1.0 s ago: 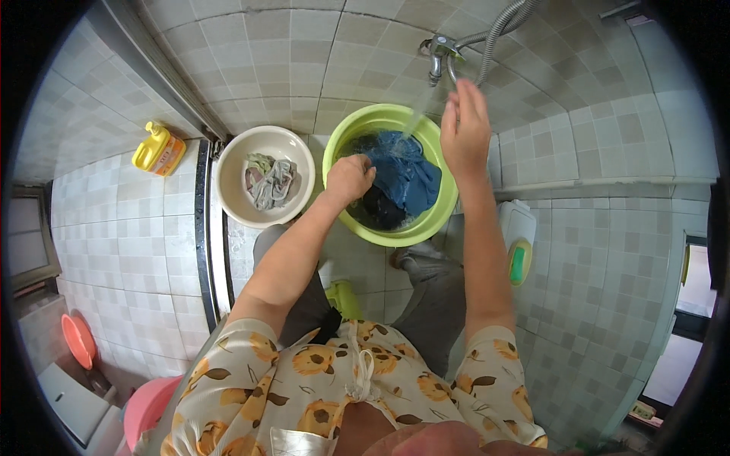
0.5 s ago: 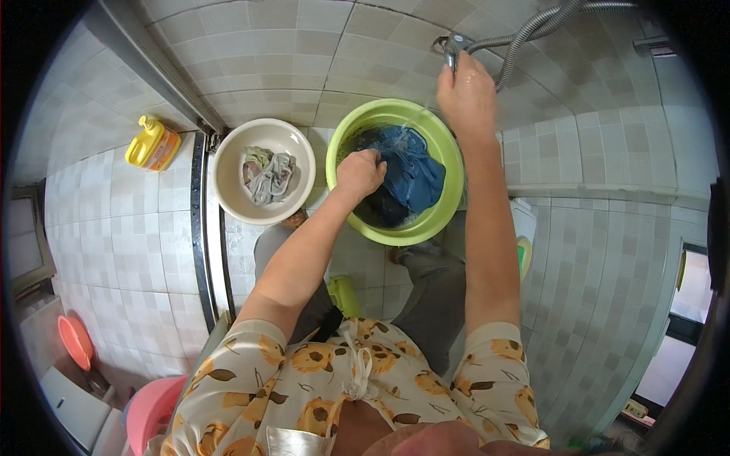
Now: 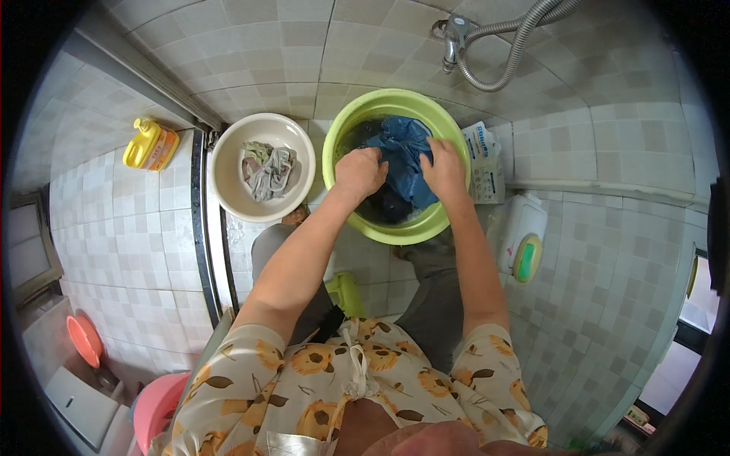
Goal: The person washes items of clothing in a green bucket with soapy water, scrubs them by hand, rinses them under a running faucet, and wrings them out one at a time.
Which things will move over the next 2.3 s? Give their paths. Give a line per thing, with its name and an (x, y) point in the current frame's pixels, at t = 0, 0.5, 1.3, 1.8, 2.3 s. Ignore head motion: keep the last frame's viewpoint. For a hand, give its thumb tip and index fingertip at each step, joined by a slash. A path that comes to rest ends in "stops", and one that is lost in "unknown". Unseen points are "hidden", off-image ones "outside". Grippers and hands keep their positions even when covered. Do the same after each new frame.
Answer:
blue garment: (404, 157) (398, 150) (394, 160) (377, 147) (385, 165)
right hand: (424, 152)/(432, 131) (391, 181)/(400, 150) (366, 201)/(370, 190) (384, 167)/(387, 136) (403, 175)/(408, 173)

